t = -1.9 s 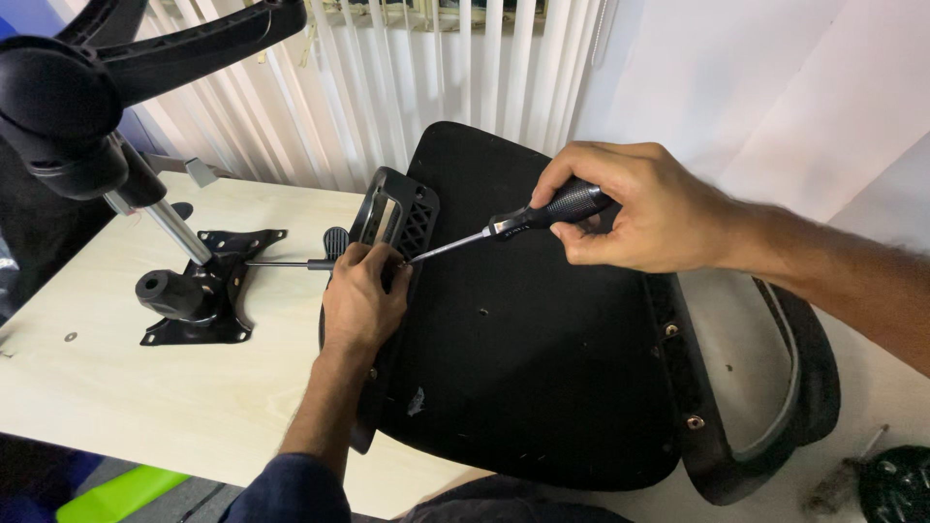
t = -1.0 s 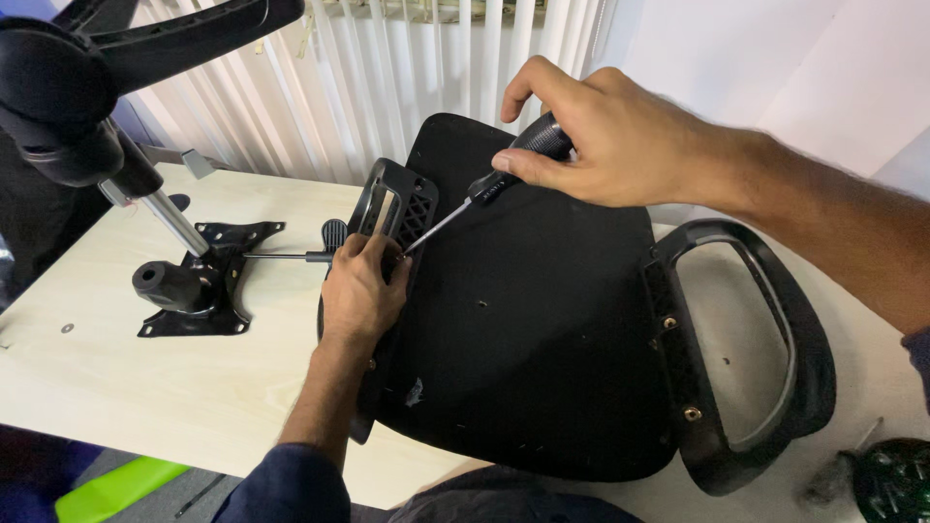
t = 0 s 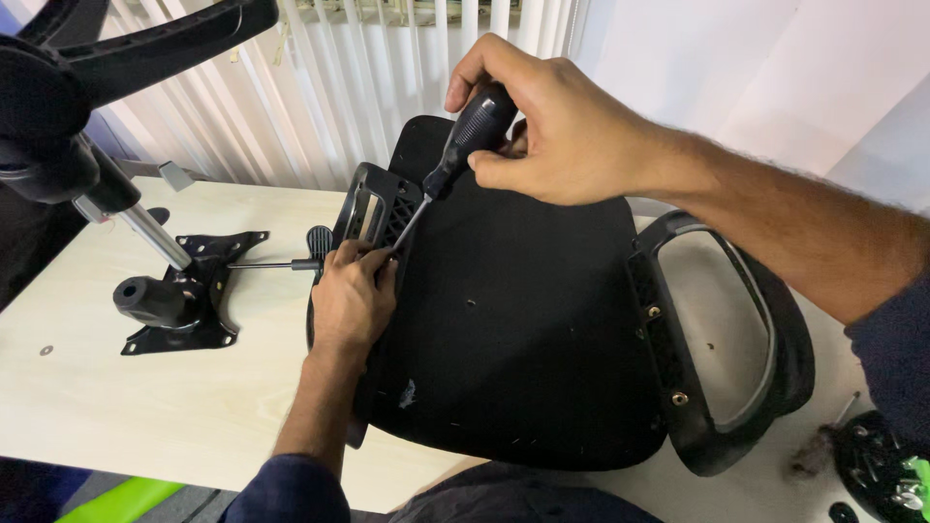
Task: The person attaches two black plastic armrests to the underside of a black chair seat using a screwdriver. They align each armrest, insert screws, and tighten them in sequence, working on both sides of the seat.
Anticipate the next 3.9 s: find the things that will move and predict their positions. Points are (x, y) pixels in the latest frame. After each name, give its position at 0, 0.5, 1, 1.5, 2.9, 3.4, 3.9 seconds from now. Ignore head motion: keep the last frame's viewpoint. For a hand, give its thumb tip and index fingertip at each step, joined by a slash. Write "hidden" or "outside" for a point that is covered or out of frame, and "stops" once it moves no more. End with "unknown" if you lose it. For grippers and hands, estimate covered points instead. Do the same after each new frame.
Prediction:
right hand: (472, 156)/(460, 104) (444, 146)/(437, 94) (438, 133)/(443, 97) (474, 136)/(457, 92) (479, 144)/(463, 98) (461, 135)/(470, 83) (448, 138)/(456, 85)

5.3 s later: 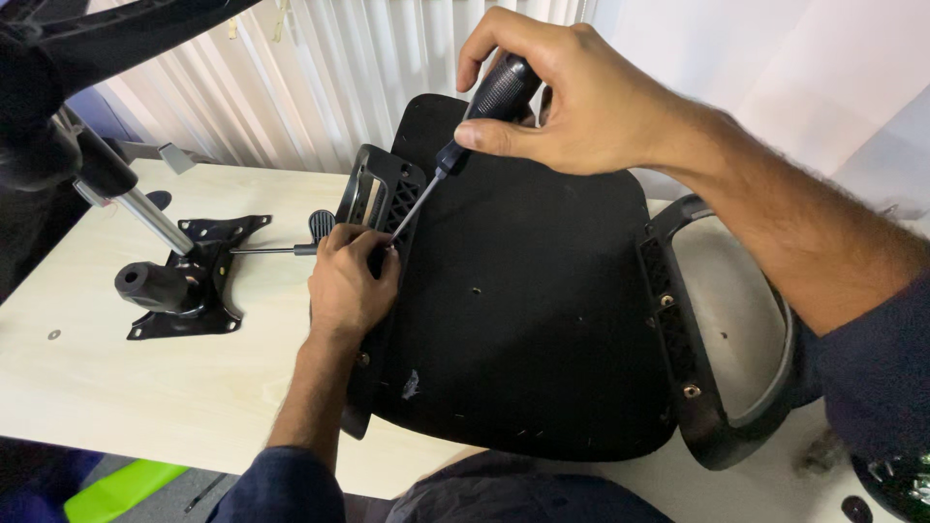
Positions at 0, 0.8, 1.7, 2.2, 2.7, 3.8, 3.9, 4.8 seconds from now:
black-handled screwdriver: (455, 154) (452, 156) (455, 165) (460, 181) (465, 177) (435, 167) (435, 165) (446, 169)
left hand: (392, 253)/(388, 242) (398, 250)/(383, 247) (396, 249)/(392, 240) (397, 259)/(389, 252) (397, 266)/(390, 258) (394, 269)/(384, 263) (394, 269)/(383, 260) (394, 269)/(378, 257)
right hand: (465, 137)/(468, 90) (461, 132)/(471, 94) (480, 158)/(472, 128) (480, 170)/(482, 129) (479, 153)/(492, 122) (445, 134)/(457, 97) (432, 143)/(439, 99) (458, 155)/(453, 108)

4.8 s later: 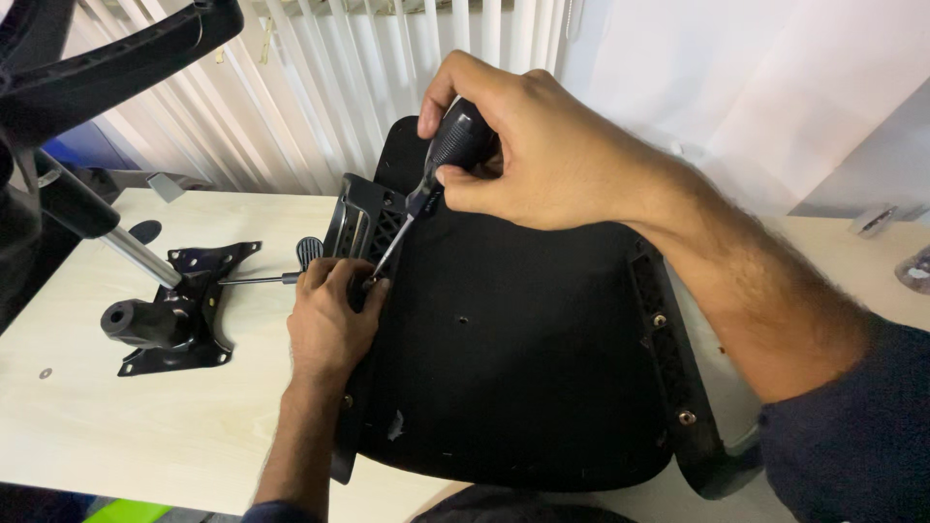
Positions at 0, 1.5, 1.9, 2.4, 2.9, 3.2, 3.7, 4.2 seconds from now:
right hand: (438, 177)/(430, 130) (432, 160)/(449, 126) (461, 177)/(453, 140) (449, 161)/(444, 120) (455, 166)/(450, 124) (446, 150)/(454, 104) (411, 165)/(403, 117) (427, 179)/(419, 137)

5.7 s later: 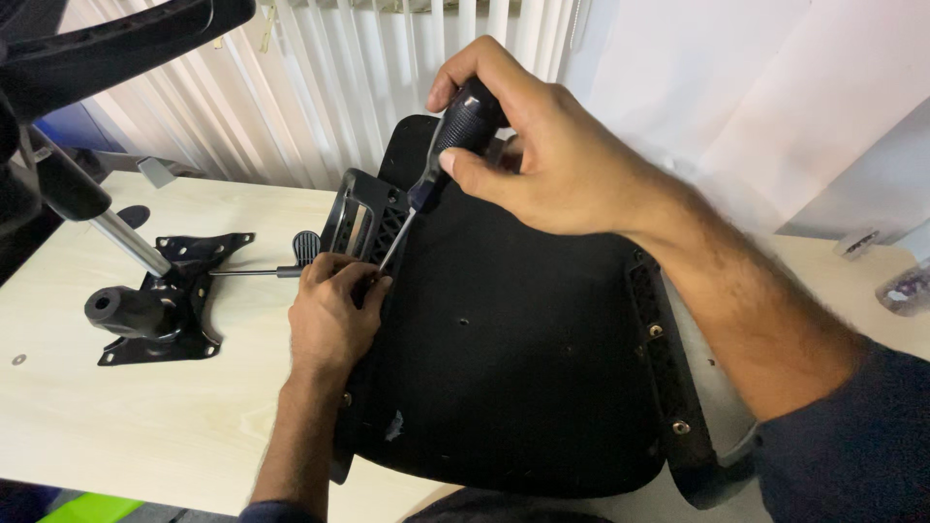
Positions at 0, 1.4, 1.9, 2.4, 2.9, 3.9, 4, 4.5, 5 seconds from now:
black-handled screwdriver: (427, 187) (542, 286) (556, 292) (632, 314) (716, 347) (706, 353) (705, 347) (520, 241) (434, 278)
left hand: (385, 282)/(373, 272) (529, 296)/(522, 292) (547, 309)/(537, 307) (620, 335)/(620, 337) (696, 354)/(694, 353) (606, 316)/(600, 313) (595, 308)/(587, 304) (377, 237)/(371, 235) (344, 310)/(296, 265)
right hand: (447, 155)/(459, 115) (515, 317)/(521, 315) (543, 324)/(550, 316) (619, 347)/(627, 334) (688, 355)/(687, 369) (687, 387)/(711, 377) (687, 382)/(712, 373) (519, 280)/(525, 251) (466, 311)/(457, 277)

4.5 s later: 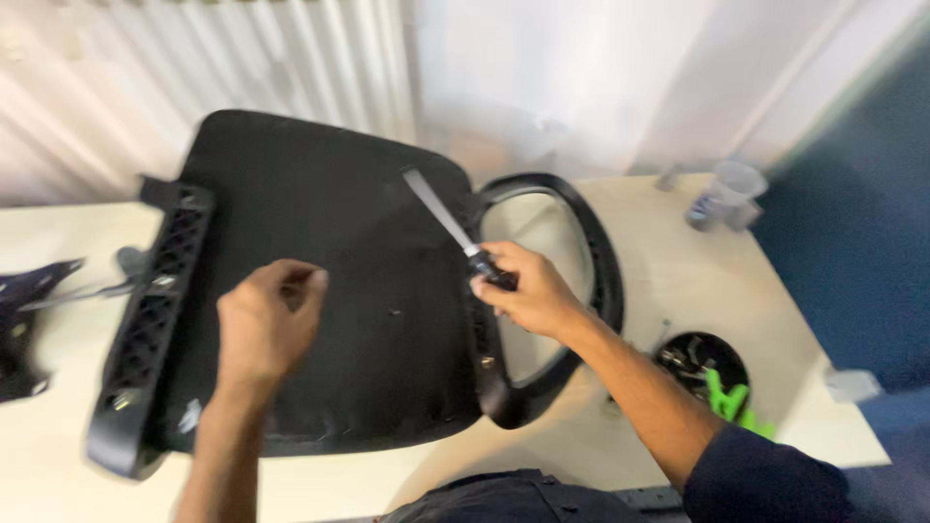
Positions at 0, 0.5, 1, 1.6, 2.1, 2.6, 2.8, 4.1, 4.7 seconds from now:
black-handled screwdriver: (471, 250) (391, 310) (401, 339) (352, 327) (363, 329) (341, 287) (320, 292) (303, 290) (289, 298)
left hand: (319, 274)/(312, 271) (295, 357)/(230, 317) (267, 397)/(247, 337) (244, 377)/(220, 336) (271, 376)/(242, 334) (300, 367)/(273, 329) (296, 360)/(270, 319) (295, 288)/(289, 324) (297, 284)/(279, 327)
right hand: (477, 290)/(477, 259) (432, 339)/(415, 305) (447, 346)/(424, 323) (402, 332)/(371, 309) (409, 324)/(381, 302) (338, 253)/(371, 235) (303, 267)/(347, 241) (310, 268)/(321, 229) (295, 304)/(278, 264)

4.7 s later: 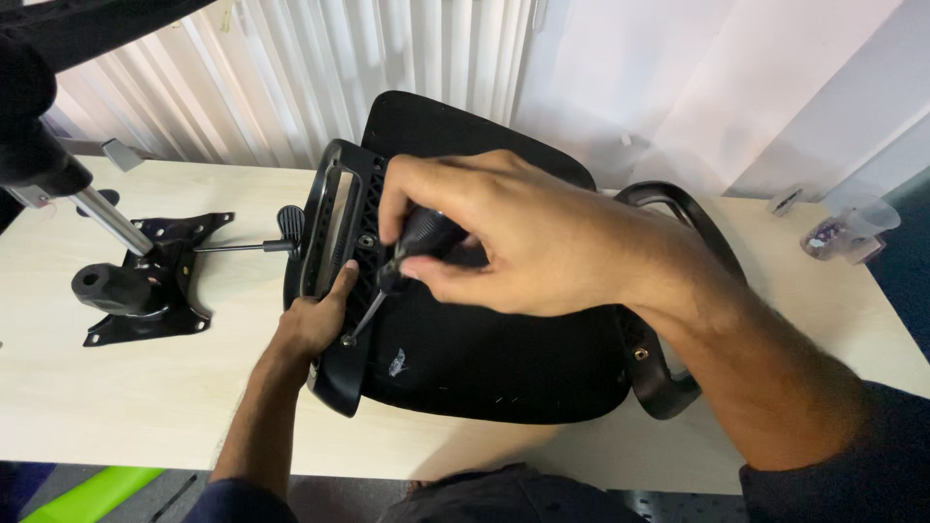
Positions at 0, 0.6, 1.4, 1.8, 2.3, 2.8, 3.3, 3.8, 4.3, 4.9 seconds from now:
black-handled screwdriver: (392, 275) (400, 259) (413, 260) (420, 253) (415, 257) (412, 258) (410, 258) (390, 267) (391, 255) (410, 268)
left hand: (354, 265)/(327, 305) (354, 260)/(327, 301) (353, 260)/(328, 302) (353, 259)/(331, 295) (351, 261)/(330, 294) (351, 259)/(332, 295) (352, 257)/(331, 300) (351, 260)/(327, 300) (352, 264)/(326, 306) (369, 261)/(350, 294)
right hand: (396, 282)/(387, 240) (403, 260)/(407, 205) (396, 205)/(428, 204) (411, 175)/(456, 193) (426, 230)/(440, 198) (419, 234)/(437, 199) (418, 234)/(436, 199) (377, 253)/(397, 217) (387, 228)/(407, 194) (422, 266)/(420, 187)

